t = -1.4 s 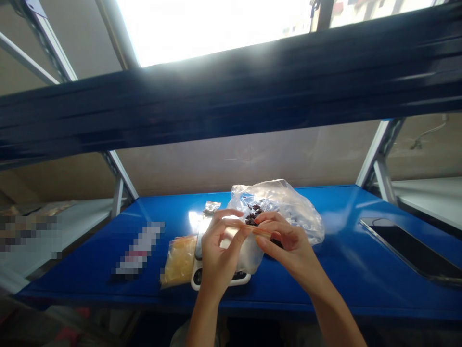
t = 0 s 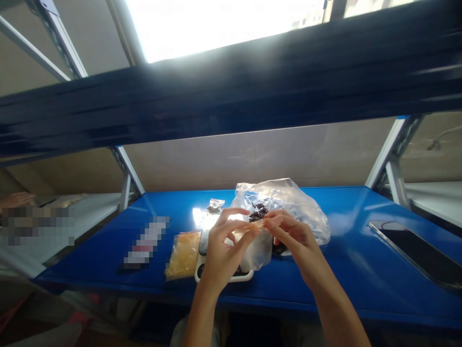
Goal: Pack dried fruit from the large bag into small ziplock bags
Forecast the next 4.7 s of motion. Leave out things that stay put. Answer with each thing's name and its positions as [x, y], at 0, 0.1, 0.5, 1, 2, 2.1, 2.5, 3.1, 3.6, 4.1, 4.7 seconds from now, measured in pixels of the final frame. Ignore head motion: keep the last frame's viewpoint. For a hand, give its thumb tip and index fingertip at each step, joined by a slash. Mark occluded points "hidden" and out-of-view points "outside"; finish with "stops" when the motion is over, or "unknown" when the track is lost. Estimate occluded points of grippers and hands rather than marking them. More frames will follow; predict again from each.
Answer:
small clear ziplock bag: [256, 247] [254, 245] [244, 252] [198, 238] [180, 245] [181, 246] hidden hidden hidden hidden hidden
left hand: [257, 227]/[261, 229] [250, 224]/[259, 230] [240, 228]/[252, 236] [198, 222]/[188, 211] [179, 221]/[174, 214] [179, 223]/[177, 217] [189, 251]/[191, 236] [184, 249]/[184, 236] [189, 249]/[190, 232] [190, 252]/[189, 236] [188, 255]/[183, 236]
right hand: [265, 221]/[263, 235] [265, 222]/[260, 230] [253, 222]/[252, 236] [268, 214]/[265, 217] [281, 206]/[276, 211] [284, 204]/[279, 209] [288, 205]/[280, 209] [283, 207]/[275, 213] [279, 208]/[271, 214] stops

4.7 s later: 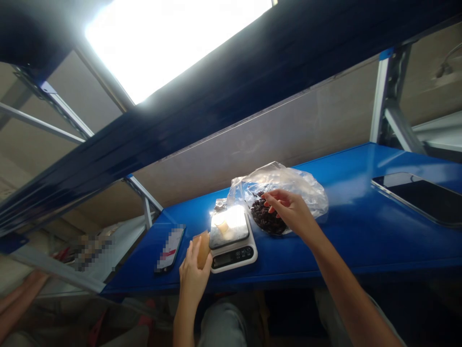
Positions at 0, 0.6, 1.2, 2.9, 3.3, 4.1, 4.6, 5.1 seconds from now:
small clear ziplock bag with red seal strip: [221, 203] [221, 203] [221, 203] [211, 203] [228, 188] [277, 232] [263, 228] [284, 230]
left hand: [207, 253]/[199, 238] [198, 251]/[198, 236] [203, 247]/[201, 235] [210, 193]/[207, 190] [220, 194]/[218, 199] [253, 234]/[249, 232] [256, 238]/[259, 251] [278, 246]/[287, 253]
right hand: [263, 195]/[262, 201] [264, 194]/[263, 200] [268, 193]/[267, 199] [303, 183]/[301, 186] [305, 184]/[298, 186] [275, 218]/[280, 220] [263, 242]/[260, 237] [286, 256]/[288, 246]

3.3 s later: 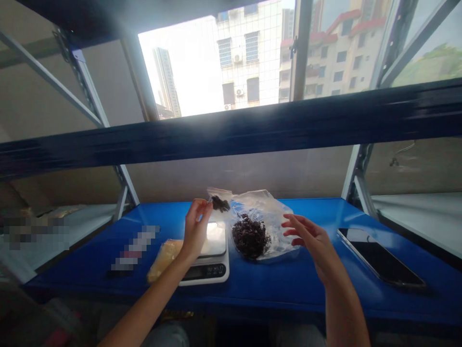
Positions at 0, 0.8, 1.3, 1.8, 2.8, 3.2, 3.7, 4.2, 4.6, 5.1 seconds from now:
small clear ziplock bag with red seal strip: [219, 201] [253, 253] [242, 246] [260, 253] [254, 258] [243, 255] [230, 257] [232, 253] [226, 244] [237, 248]
left hand: [211, 204]/[208, 208] [235, 249]/[233, 245] [238, 253]/[238, 266] [255, 266]/[261, 276] [252, 268]/[258, 284] [242, 261]/[249, 278] [226, 250]/[223, 276] [233, 252]/[233, 280] [231, 250]/[236, 265] [236, 263]/[234, 282]
right hand: [288, 216]/[281, 217] [258, 239]/[261, 243] [243, 259]/[241, 254] [259, 278]/[263, 268] [257, 282]/[250, 268] [250, 272]/[242, 260] [239, 264]/[238, 250] [232, 261]/[231, 245] [234, 252]/[234, 243] [248, 238]/[251, 232]

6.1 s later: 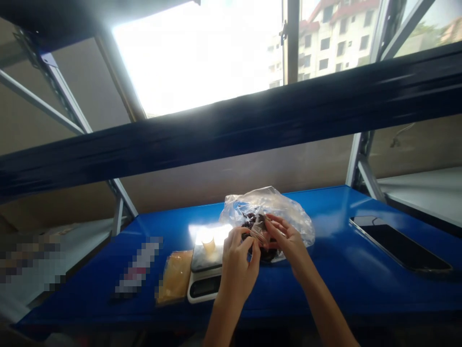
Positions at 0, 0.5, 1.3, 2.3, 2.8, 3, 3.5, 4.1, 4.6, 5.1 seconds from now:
small clear ziplock bag with red seal strip: [258, 231] [265, 221] [258, 224] [266, 227] [263, 225] [266, 224] [269, 220] [267, 224] [262, 223] [262, 220]
left hand: [254, 242]/[262, 247] [261, 216]/[260, 213] [248, 217]/[251, 216] [258, 221]/[265, 220] [252, 219]/[257, 218] [252, 219]/[257, 218] [258, 219]/[256, 212] [256, 223]/[260, 221] [251, 222]/[254, 223] [255, 221]/[251, 214]
right hand: [266, 220]/[265, 216] [270, 222]/[270, 223] [272, 220]/[272, 221] [270, 222]/[271, 222] [270, 224]/[274, 222] [275, 221]/[280, 220] [278, 220]/[282, 219] [272, 221]/[276, 221] stops

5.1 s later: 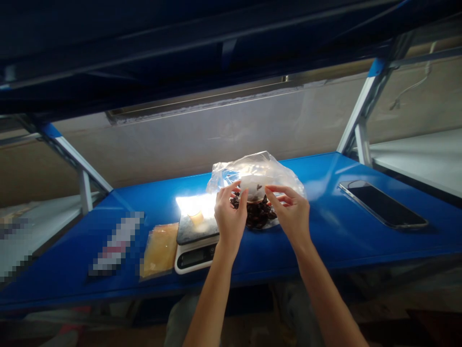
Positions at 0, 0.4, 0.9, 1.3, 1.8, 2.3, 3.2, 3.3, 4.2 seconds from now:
small clear ziplock bag with red seal strip: [253, 189] [254, 193] [252, 187] [252, 187] [245, 189] [243, 190] [224, 209] [238, 225] [219, 226]
left hand: [245, 190]/[241, 183] [246, 190]/[250, 190] [242, 189]/[249, 186] [242, 189]/[247, 186] [231, 186]/[236, 185] [230, 187]/[235, 187] [211, 211]/[218, 209] [223, 224]/[232, 225] [207, 212]/[202, 184]
right hand: [266, 189]/[265, 189] [262, 189]/[262, 189] [260, 192]/[258, 191] [262, 190]/[260, 187] [269, 215]/[268, 209] [271, 216]/[267, 210] [265, 197]/[265, 189] [264, 196]/[264, 188] [257, 197]/[253, 189]

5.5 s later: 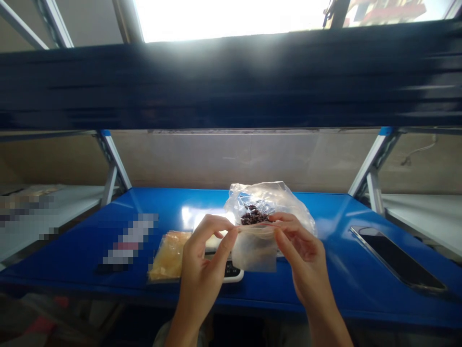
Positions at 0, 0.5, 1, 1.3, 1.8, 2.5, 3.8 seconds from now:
small clear ziplock bag with red seal strip: [255, 248] [251, 242] [256, 254] [249, 247] [255, 253] [250, 256] [244, 253]
left hand: [234, 229]/[238, 238] [235, 232]/[239, 233] [242, 231]/[244, 238] [239, 232]/[242, 242] [253, 243]/[251, 240] [241, 235]/[244, 240] [234, 232]/[237, 238]
right hand: [273, 230]/[271, 232] [271, 226]/[266, 229] [261, 233]/[260, 242] [257, 232]/[255, 240] [262, 229]/[259, 234] [251, 236]/[249, 241] [257, 235]/[253, 237]

